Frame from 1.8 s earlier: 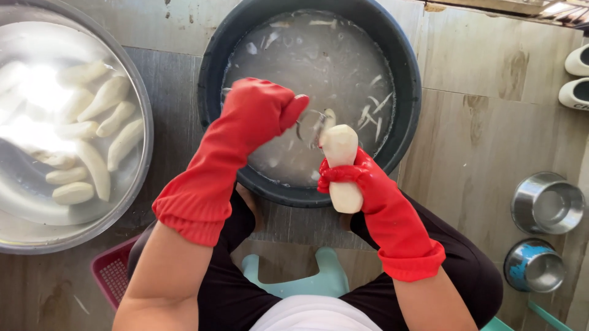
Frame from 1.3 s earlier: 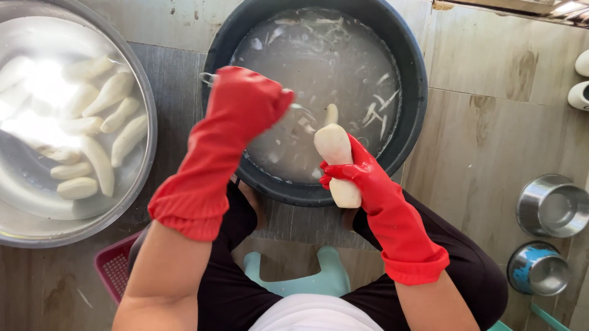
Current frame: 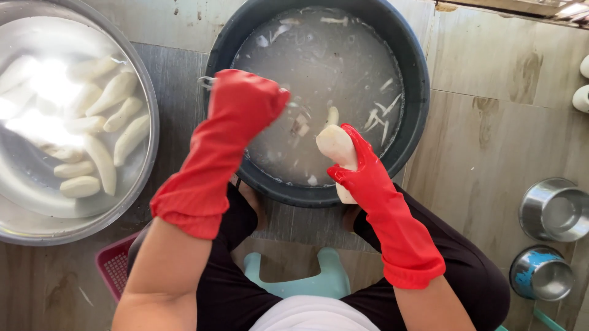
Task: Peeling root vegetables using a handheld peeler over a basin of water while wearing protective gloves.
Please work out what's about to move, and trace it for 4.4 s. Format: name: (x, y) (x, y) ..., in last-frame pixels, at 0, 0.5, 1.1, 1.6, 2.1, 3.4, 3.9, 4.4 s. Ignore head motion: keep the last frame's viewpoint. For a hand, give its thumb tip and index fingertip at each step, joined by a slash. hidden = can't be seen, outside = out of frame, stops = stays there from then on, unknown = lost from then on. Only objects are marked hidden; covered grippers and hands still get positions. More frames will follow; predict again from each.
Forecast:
metal Y-shaped peeler: (287, 109) (297, 114) (303, 119) (302, 105) (344, 152) (78, 165) (162, 239) (146, 246)
pale root vegetable with a rounded end: (341, 160) (343, 152) (343, 146) (349, 139) (351, 133) (141, 147) stops
left hand: (289, 94)/(271, 107) (294, 91)/(272, 109) (295, 99)/(278, 115) (295, 89)/(279, 107) (329, 136)/(332, 127) (57, 164)/(93, 167) (174, 229)/(172, 233) (170, 233)/(174, 240)
right hand: (329, 163)/(344, 129) (335, 154)/(356, 127) (334, 153)/(351, 122) (340, 146)/(352, 112) (340, 142)/(357, 102) unknown

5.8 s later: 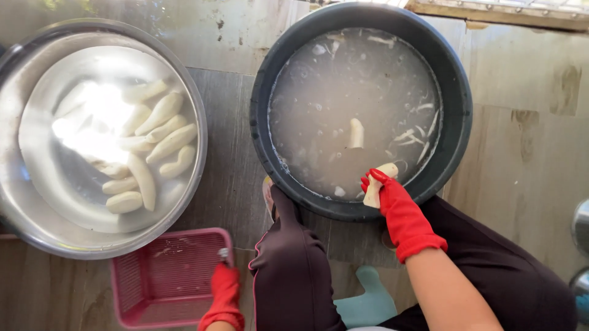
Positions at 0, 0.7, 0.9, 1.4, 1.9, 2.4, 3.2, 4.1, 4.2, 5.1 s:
metal Y-shaped peeler: (224, 257) (226, 207) (282, 143) (460, 61) (435, 135) (406, 124) (420, 159) (370, 115) (387, 133) (349, 84)
bent pale root vegetable with cut ends: (377, 183) (353, 169) (361, 147) (476, 121) (469, 165) (461, 167) (450, 170) (441, 169) (440, 169) (390, 161)
left hand: (238, 258)/(227, 258) (239, 213)/(234, 203) (293, 156)/(282, 146) (443, 95)/(432, 96) (416, 138)/(403, 148) (388, 122)/(379, 130) (387, 142)/(386, 150) (352, 107)/(351, 112) (364, 117)/(366, 120) (339, 104)/(331, 104)
right hand: (390, 194)/(372, 184) (348, 171)/(348, 175) (354, 149)/(355, 145) (447, 130)/(453, 99) (448, 184)/(433, 140) (441, 182)/(430, 138) (427, 189)/(425, 151) (434, 191)/(415, 150) (433, 189)/(413, 151) (384, 179)/(390, 156)

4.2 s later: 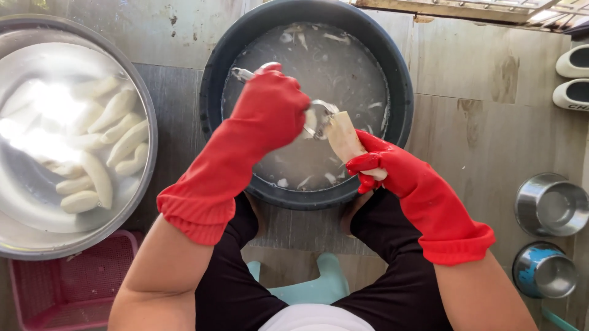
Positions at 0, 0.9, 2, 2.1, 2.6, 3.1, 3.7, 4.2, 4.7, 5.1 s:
metal Y-shaped peeler: (313, 118) (278, 72) (257, 88) (257, 84) (263, 96) (276, 97) (324, 69) (298, 98) (274, 102) (279, 114)
bent pale root vegetable with cut ends: (351, 147) (335, 148) hidden hidden hidden (321, 133) (359, 92) (346, 131) (336, 145) (340, 154)
left hand: (290, 103)/(291, 105) (270, 92)/(265, 92) (243, 101)/(242, 95) (246, 100)/(245, 90) (251, 116)/(252, 99) (260, 119)/(260, 110) (294, 90)/(309, 81) (274, 58)/(256, 90) (258, 53)/(235, 85) (277, 57)/(247, 86)
right hand: (351, 167)/(339, 134) (331, 165)/(339, 144) (347, 144)/(358, 139) (345, 137)/(355, 130) (316, 134)/(325, 127) (320, 133)/(319, 135) (349, 77)/(341, 90) (361, 107)/(337, 146) (340, 118)/(295, 138) (342, 143)/(319, 144)

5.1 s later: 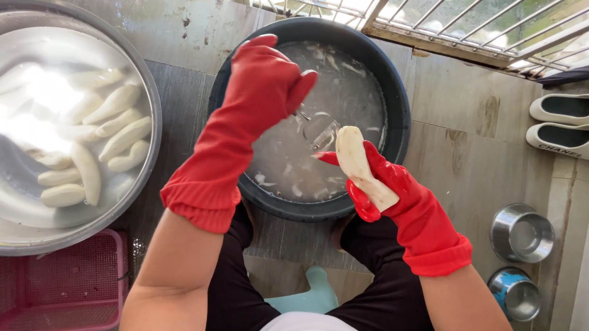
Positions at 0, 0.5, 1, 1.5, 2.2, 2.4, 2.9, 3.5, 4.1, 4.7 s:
metal Y-shaped peeler: (313, 127) (312, 127) (324, 114) (349, 124) (309, 119) (333, 150) (347, 145) (347, 147) (332, 120) (327, 119)
bent pale root vegetable with cut ends: (360, 170) (356, 177) (364, 169) (347, 167) (352, 165) (352, 164) (359, 153) (357, 153) (362, 145) (366, 146)
left hand: (319, 75)/(286, 98) (309, 76)/(280, 99) (316, 76)/(301, 104) (340, 111)/(334, 135) (297, 67)/(270, 93) (331, 87)/(300, 107) (340, 92)/(312, 109) (347, 93)/(323, 111) (321, 68)/(300, 98) (310, 73)/(289, 92)
right hand: (363, 160)/(339, 158) (359, 156)/(324, 172) (372, 151)/(323, 167) (352, 148)/(339, 158) (340, 179)/(316, 166) (337, 178)/(343, 186) (383, 150)/(336, 141) (376, 140)/(351, 170) (382, 128)/(350, 152) (381, 145)/(367, 160)

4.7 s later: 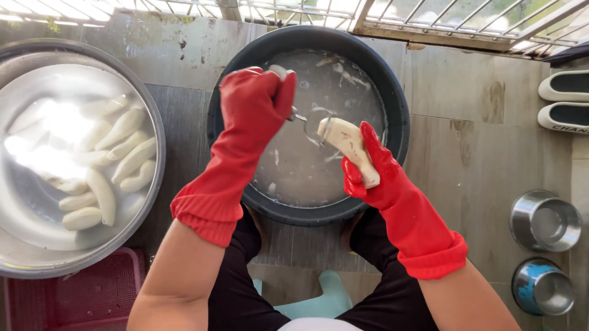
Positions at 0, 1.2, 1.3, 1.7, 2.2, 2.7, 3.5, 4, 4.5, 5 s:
metal Y-shaped peeler: (313, 125) (339, 150) (337, 152) (300, 109) (326, 121) (334, 165) (325, 145) (324, 147) (306, 123) (302, 114)
bent pale root vegetable with cut ends: (352, 148) (356, 157) (355, 158) (357, 141) (347, 155) (345, 169) (345, 158) (348, 158) (350, 158) (357, 153)
left hand: (291, 82)/(273, 103) (335, 100)/(310, 119) (335, 100)/(311, 119) (283, 75)/(276, 101) (319, 98)/(312, 137) (335, 110)/(311, 131) (317, 93)/(293, 116) (321, 100)/(296, 117) (294, 79)/(272, 106) (288, 78)/(267, 102)
right hand: (367, 146)/(355, 162) (373, 142)/(358, 153) (375, 144)/(358, 154) (370, 132)/(355, 156) (359, 134)/(338, 159) (359, 150)/(338, 170) (357, 145)/(338, 149) (362, 144)/(345, 159) (350, 172)/(350, 147) (373, 155)/(357, 159)

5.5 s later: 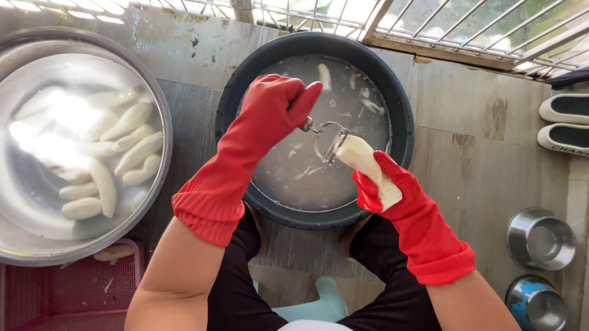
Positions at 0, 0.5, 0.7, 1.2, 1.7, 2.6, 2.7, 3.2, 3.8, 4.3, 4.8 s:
metal Y-shaped peeler: (324, 139) (316, 129) (327, 147) (353, 108) (399, 133) (384, 139) (358, 153) (386, 146) (401, 152) (352, 154) (372, 122)
bent pale root vegetable with cut ends: (369, 166) (376, 178) (372, 177) (395, 126) (424, 111) (425, 113) (442, 109) (408, 128) (424, 132) (452, 131) (411, 126)
left hand: (318, 89)/(295, 113) (307, 87)/(289, 113) (318, 93)/(298, 117) (328, 123)/(327, 115) (371, 154)/(377, 141) (358, 164)/(365, 143) (343, 165)/(350, 150) (362, 161)/(369, 150) (373, 168)/(378, 158) (331, 160)/(333, 158) (396, 155)/(380, 147)
right hand: (376, 167)/(368, 170) (388, 167)/(359, 175) (383, 166)/(357, 179) (399, 127)/(372, 133) (429, 110)/(411, 100) (447, 125)/(425, 99) (449, 121)/(424, 96) (438, 105)/(408, 101) (435, 117)/(421, 100) (477, 123)/(458, 102) (446, 104)/(425, 86)

